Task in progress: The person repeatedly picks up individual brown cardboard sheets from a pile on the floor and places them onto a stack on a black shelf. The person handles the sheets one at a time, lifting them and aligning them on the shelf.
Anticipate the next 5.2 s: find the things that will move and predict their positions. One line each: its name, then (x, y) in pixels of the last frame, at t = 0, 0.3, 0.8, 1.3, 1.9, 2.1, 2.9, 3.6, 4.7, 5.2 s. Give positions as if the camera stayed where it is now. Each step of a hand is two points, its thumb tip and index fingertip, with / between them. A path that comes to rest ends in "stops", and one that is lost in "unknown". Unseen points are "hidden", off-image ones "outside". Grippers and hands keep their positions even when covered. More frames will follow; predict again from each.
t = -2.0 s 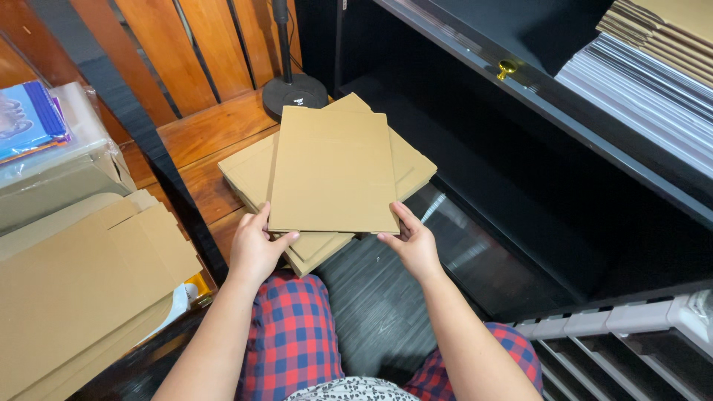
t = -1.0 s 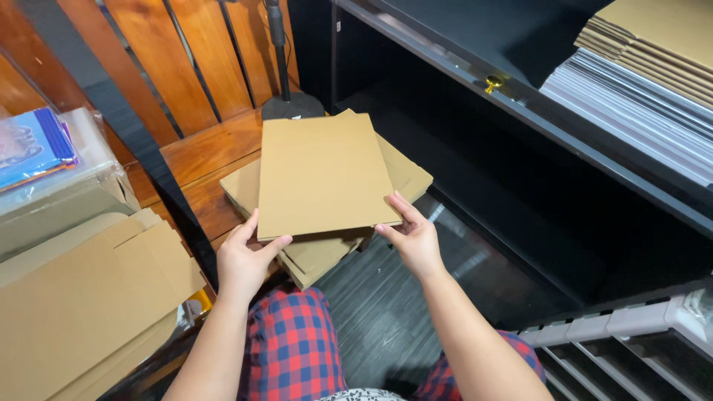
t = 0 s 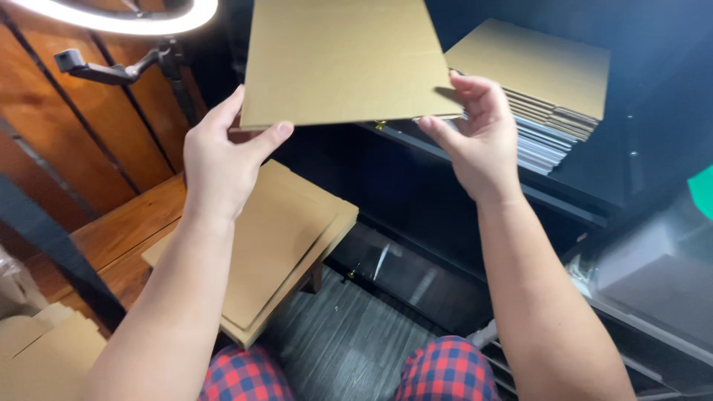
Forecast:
brown cardboard sheet: (345, 50) (453, 23) (553, 28) (554, 42) (544, 57) (544, 56) (543, 58) (506, 67) stops
left hand: (293, 126)/(244, 88) (385, 72)/(346, 32) (467, 55)/(445, 19) (471, 63)/(453, 31) (470, 72)/(452, 47) (470, 74)/(453, 49) (461, 68)/(451, 52) (340, 197)/(318, 172) (209, 298)/(189, 284) (197, 286)/(167, 271)
right hand: (415, 123)/(453, 79) (518, 95)/(552, 79) (586, 99)/(626, 91) (579, 99)/(618, 91) (573, 104)/(606, 98) (572, 105)/(605, 101) (571, 105)/(598, 101) (523, 155)/(543, 152) (298, 305)/(294, 286) (290, 304)/(291, 293)

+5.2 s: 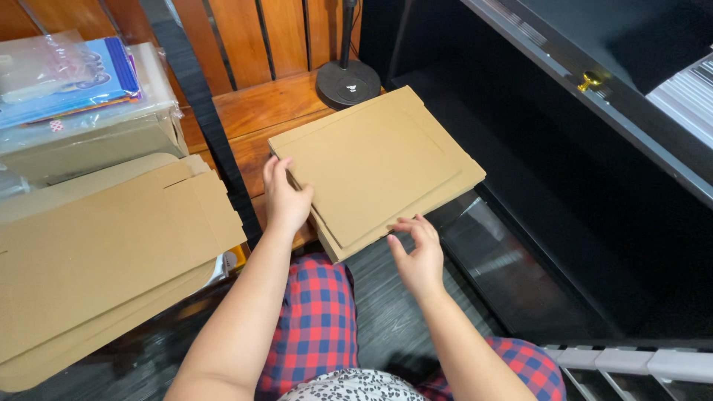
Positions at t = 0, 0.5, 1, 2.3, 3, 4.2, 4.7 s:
brown cardboard sheet: (368, 169) (371, 169) (375, 166) (380, 161) (401, 94) outside outside
left hand: (311, 186)/(291, 162) (305, 167)/(287, 149) (309, 194)/(291, 173) (326, 207)/(304, 180) (335, 162)/(306, 126) outside outside
right hand: (389, 239)/(394, 229) (377, 246)/(385, 225) (413, 227)/(417, 211) (428, 224)/(449, 200) (467, 161)/(487, 132) outside outside

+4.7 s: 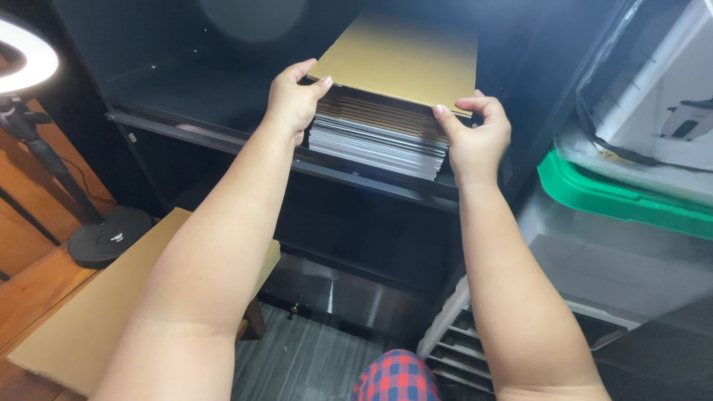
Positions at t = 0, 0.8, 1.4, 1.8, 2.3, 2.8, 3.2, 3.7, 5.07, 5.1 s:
brown cardboard sheet: (403, 58) (400, 74) (401, 75) (400, 75) (389, 87) stops
brown cardboard sheet: (117, 299) (117, 299) (117, 299) (117, 299) (117, 299) (117, 299) (117, 299) (117, 299) (89, 317) (91, 317)
left hand: (329, 79)/(315, 60) (332, 91)/(318, 74) (330, 90)/(317, 74) (327, 90)/(315, 78) (238, 233)/(226, 215) (99, 390)/(85, 383) (103, 392)/(79, 382) (106, 391)/(80, 379) (153, 390)/(143, 370) (157, 388)/(149, 369)
right hand: (437, 108)/(458, 105) (435, 113)/(453, 110) (435, 116)/(451, 112) (438, 119)/(452, 113) (436, 172)/(448, 171) (301, 284)/(302, 276) (232, 346)/(226, 324) (213, 349)/(203, 338) (205, 364)/(232, 337) (205, 365)/(234, 334)

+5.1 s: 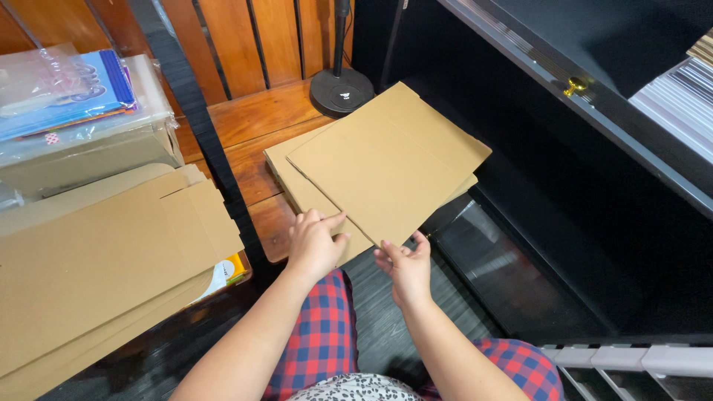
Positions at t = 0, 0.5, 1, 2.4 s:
brown cardboard sheet: (390, 163) (372, 158) (361, 162) (549, 42)
left hand: (347, 236)/(345, 217) (268, 179)/(270, 174) (286, 211)/(275, 194) (377, 150)/(352, 94)
right hand: (384, 242)/(409, 232) (426, 232)/(437, 215) (421, 227)/(426, 213) (641, 160)/(643, 131)

